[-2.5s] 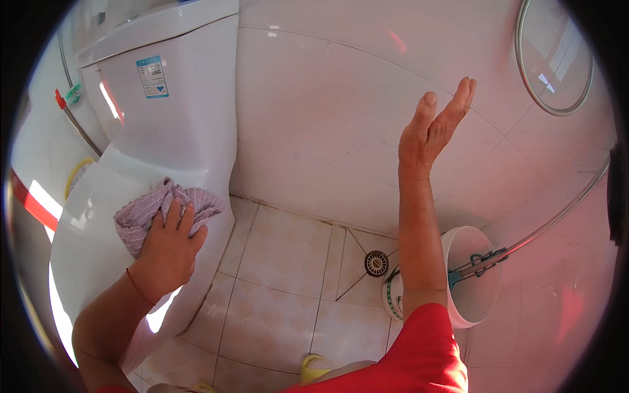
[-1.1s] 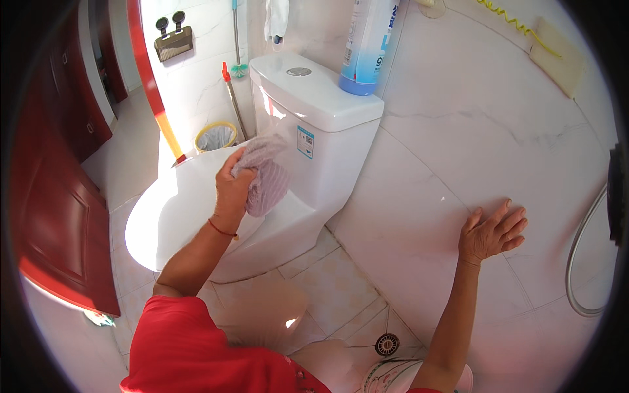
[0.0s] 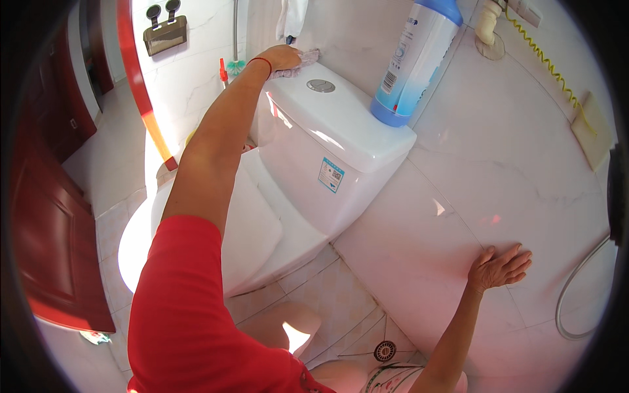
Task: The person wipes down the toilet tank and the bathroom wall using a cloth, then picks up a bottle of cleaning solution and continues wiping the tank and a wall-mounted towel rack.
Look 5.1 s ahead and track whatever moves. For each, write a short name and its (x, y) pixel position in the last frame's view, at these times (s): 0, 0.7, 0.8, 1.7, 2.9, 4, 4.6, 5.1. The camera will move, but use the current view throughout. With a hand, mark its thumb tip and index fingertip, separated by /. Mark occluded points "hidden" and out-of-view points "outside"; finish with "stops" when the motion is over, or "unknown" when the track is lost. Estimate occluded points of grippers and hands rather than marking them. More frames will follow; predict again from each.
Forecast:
pink striped cloth: (298, 62) (308, 92) (307, 102) (271, 90) (269, 77) (359, 137) (326, 208) (351, 146)
left hand: (297, 65)/(299, 57) (342, 99)/(348, 91) (338, 106)/(344, 96) (279, 67)/(277, 60) (292, 70)/(299, 62) (382, 163)/(401, 146) (339, 224)/(340, 213) (387, 169)/(400, 153)
right hand: (496, 246)/(521, 244) (493, 241)/(518, 239) (492, 241)/(517, 239) (496, 244)/(520, 240) (500, 246)/(521, 243) (473, 289)/(489, 295) stops

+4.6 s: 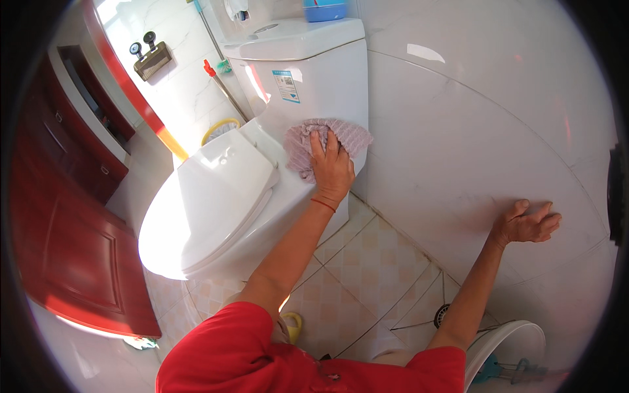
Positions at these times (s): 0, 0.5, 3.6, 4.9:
pink striped cloth: (324, 142) (304, 57) (303, 171) (294, 115)
left hand: (345, 159)/(341, 144) (355, 68)/(361, 47) (321, 189)/(333, 177) (290, 114)/(275, 108)

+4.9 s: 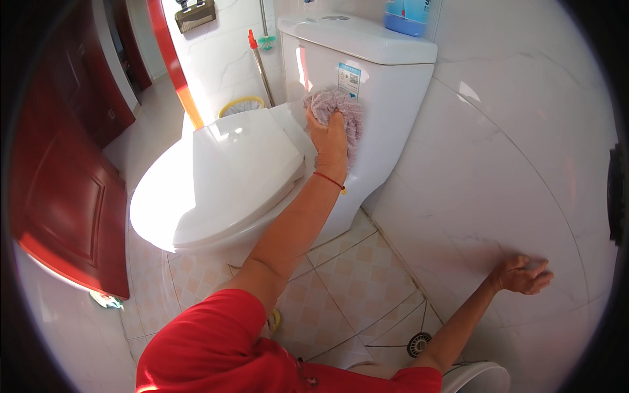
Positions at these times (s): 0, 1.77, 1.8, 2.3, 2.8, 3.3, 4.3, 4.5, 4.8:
pink striped cloth: (336, 113) (334, 76) (338, 82) (345, 133) (337, 137) (342, 151) (540, 60) (504, 100) (568, 48)
left hand: (334, 111)/(317, 100) (332, 74)/(312, 58) (338, 80)/(316, 61) (359, 140)/(332, 115) (346, 140)/(332, 124) (254, 86)/(273, 79) (246, 99)/(236, 69) (264, 97)/(256, 68) (266, 98)/(259, 70)
right hand: (533, 257)/(548, 258) (529, 260)/(545, 261) (529, 259)/(545, 261) (441, 208)/(481, 190) (340, 148)/(350, 125) (318, 170)/(320, 142) (514, 75)/(535, 44) (498, 113)/(487, 84) unknown

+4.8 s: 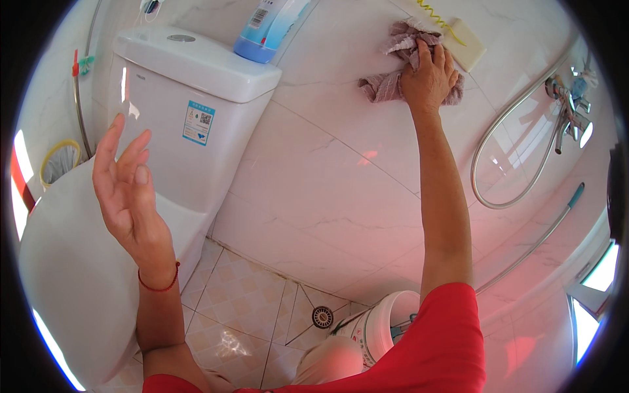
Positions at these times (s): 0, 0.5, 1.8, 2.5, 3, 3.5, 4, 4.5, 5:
pink striped cloth: (413, 69) (290, 187) (259, 285) (257, 250) (266, 248) (67, 191) (92, 297) (100, 286) (127, 279)
left hand: (132, 169)/(116, 127) (260, 209)/(250, 193) (273, 271)/(280, 260) (239, 230)/(236, 227) (230, 224)/(230, 208) unknown
right hand: (410, 64)/(415, 41) (297, 157)/(299, 155) (280, 282)/(268, 235) (290, 248)/(289, 244) (307, 239)/(302, 235) (151, 187)/(150, 166) (183, 273)/(162, 261) (204, 263)/(195, 245) (220, 239)/(213, 227)

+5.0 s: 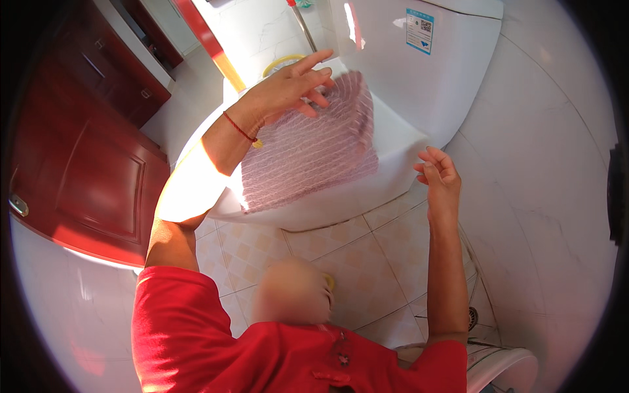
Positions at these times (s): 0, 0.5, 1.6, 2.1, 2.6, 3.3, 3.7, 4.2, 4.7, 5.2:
pink striped cloth: (310, 147) (314, 145) (281, 80) (256, 24) (253, 125) (294, 82) (254, 29) (281, 166) (291, 124) (298, 117)
left hand: (312, 69)/(321, 63) (239, 110)/(241, 109) (158, 43)/(161, 32) (127, 47)/(137, 43) (153, 47)/(158, 44) (153, 30)/(161, 28) (141, 28)/(148, 24) (195, 198)/(190, 200) (203, 120)/(208, 129) (252, 107)/(246, 109)
right hand: (428, 162)/(427, 150) (351, 205)/(355, 183) outside outside outside outside outside (375, 222)/(365, 212) (403, 104)/(408, 98) (526, 163)/(512, 150)

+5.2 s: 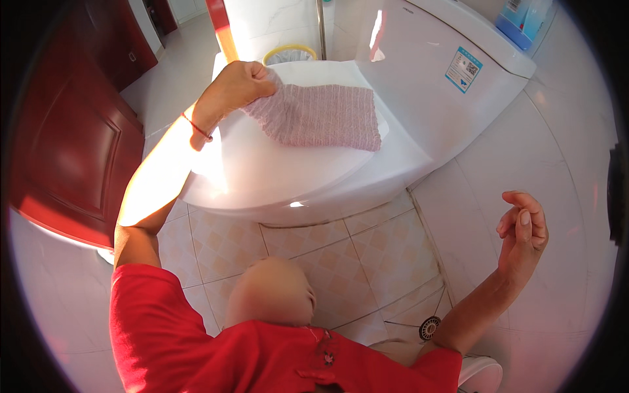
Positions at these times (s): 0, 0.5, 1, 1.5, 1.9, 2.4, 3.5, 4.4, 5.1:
pink striped cloth: (314, 113) (346, 118) (398, 59) (571, 65) (562, 244) (567, 253) hidden hidden hidden
left hand: (270, 91)/(263, 92) (339, 147)/(357, 97) (396, 30)/(415, 34) unknown
right hand: (527, 210)/(517, 197) (583, 306)/(582, 294) unknown

